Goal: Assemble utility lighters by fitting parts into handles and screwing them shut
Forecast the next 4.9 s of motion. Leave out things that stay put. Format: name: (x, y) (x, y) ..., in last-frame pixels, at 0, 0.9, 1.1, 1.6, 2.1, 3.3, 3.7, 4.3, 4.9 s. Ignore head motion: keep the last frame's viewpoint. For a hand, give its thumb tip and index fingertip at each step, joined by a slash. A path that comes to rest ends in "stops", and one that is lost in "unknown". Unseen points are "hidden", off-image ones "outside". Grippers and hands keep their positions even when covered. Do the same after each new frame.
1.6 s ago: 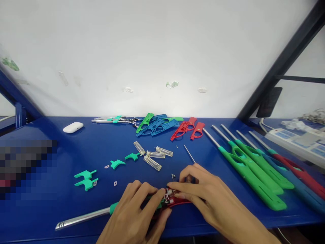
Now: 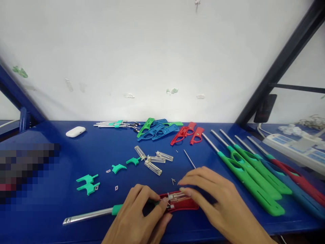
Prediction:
red utility lighter with metal nozzle: (153, 203) (154, 203) (153, 201) (153, 200) (148, 203) (148, 203) (148, 203) (148, 203) (145, 206)
red handle shell with green switch: (189, 129) (189, 129) (189, 129) hidden hidden (187, 131) (198, 120) (155, 177) (168, 202)
red handle shell: (179, 136) (179, 136) (179, 136) (179, 137) (185, 132) (187, 152) stops
left hand: (161, 207)/(169, 205) (162, 206)/(168, 206) (161, 204)/(167, 205) (161, 202)/(168, 187) (124, 165)/(131, 163) (132, 171)/(137, 170) (126, 170)/(134, 156) (126, 172)/(139, 168) (136, 196)/(145, 197)
right hand: (184, 186)/(178, 189) (178, 196)/(177, 205) (186, 177)/(179, 180) (177, 142)/(176, 136) (186, 125)/(175, 124) (183, 144)/(182, 137) (198, 124)/(195, 125) (156, 192)/(150, 164) (172, 209)/(162, 191)

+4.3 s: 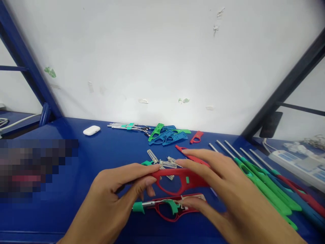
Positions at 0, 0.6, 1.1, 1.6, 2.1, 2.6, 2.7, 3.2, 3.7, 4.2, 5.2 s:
red utility lighter with metal nozzle: (162, 205) (162, 207) (162, 207) (161, 207) (160, 208) (168, 209) (168, 209) (167, 204) (166, 202) (167, 200) (160, 207)
red handle shell with green switch: (183, 179) (184, 205) (184, 204) (183, 203) (182, 205) (193, 212) (194, 213) (193, 213) (189, 208) hidden hidden
left hand: (155, 173)/(168, 170) (156, 197)/(161, 199) (151, 201)/(157, 198) (148, 201)/(159, 203) (135, 202)/(141, 207) (144, 199)/(161, 196) (137, 200)/(162, 197) (138, 195)/(163, 190) (152, 207)/(162, 191) (163, 209)/(163, 196) (150, 213)/(163, 193)
right hand: (182, 192)/(175, 167) (186, 213)/(177, 194) (186, 211)/(175, 194) (187, 207)/(175, 193) (186, 209)/(175, 197) (199, 224)/(183, 201) (195, 223)/(184, 200) (189, 222)/(183, 200) (198, 217)/(190, 202) (195, 213)/(190, 191) (211, 184)/(205, 177)

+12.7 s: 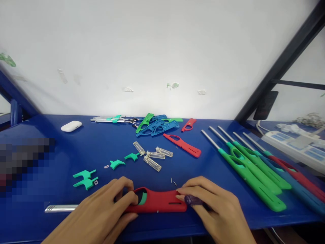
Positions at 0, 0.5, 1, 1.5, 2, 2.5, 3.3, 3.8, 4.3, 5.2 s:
purple-handled screwdriver: (190, 199) (198, 218) (228, 204) (225, 186) (216, 182) (194, 184) (194, 185) (187, 192) (194, 188) (194, 189)
small silver screw: (178, 195) (180, 195) (183, 199) (183, 199) (183, 198) stops
left hand: (133, 208)/(136, 207) (131, 210)/(137, 208) (141, 216)/(150, 183) (147, 211)/(155, 188) (147, 211)/(155, 188) (147, 209)/(156, 187) (149, 211)/(155, 188) stops
right hand: (190, 191)/(179, 196) (200, 209)/(181, 199) (283, 199)/(267, 230) (256, 174)/(234, 210) (233, 179)/(207, 197) (198, 182)/(189, 166) (197, 180)/(188, 164) (187, 191)/(182, 183) (194, 187)/(184, 177) (195, 187)/(190, 177)

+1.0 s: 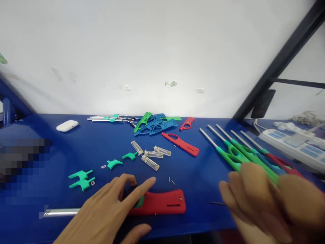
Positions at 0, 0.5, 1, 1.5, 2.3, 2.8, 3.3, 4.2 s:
purple-handled screwdriver: (226, 203) (223, 185) (214, 182) (192, 185) (192, 185) (185, 193) (192, 188) (192, 189)
left hand: (139, 216)/(148, 183) (145, 211)/(153, 188) (145, 210)/(153, 188) (145, 209)/(154, 187) (147, 211)/(154, 188) stops
right hand: (281, 198)/(264, 229) (254, 174)/(232, 210) (232, 178)/(205, 196) (196, 182)/(187, 166) (195, 180)/(185, 164) (185, 191)/(180, 184) (192, 187)/(182, 177) (193, 187)/(187, 177)

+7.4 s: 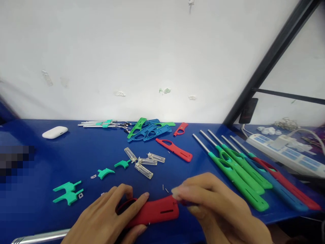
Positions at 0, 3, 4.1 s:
red utility lighter with metal nozzle: (129, 213) hidden (238, 173)
red handle shell: (176, 150) (176, 150) (171, 163)
red handle shell: (180, 129) (178, 132) (174, 136)
purple-handled screwdriver: (183, 201) (186, 170) hidden
right hand: (185, 199)/(175, 194) (175, 144)/(176, 138) (176, 156)/(165, 156)

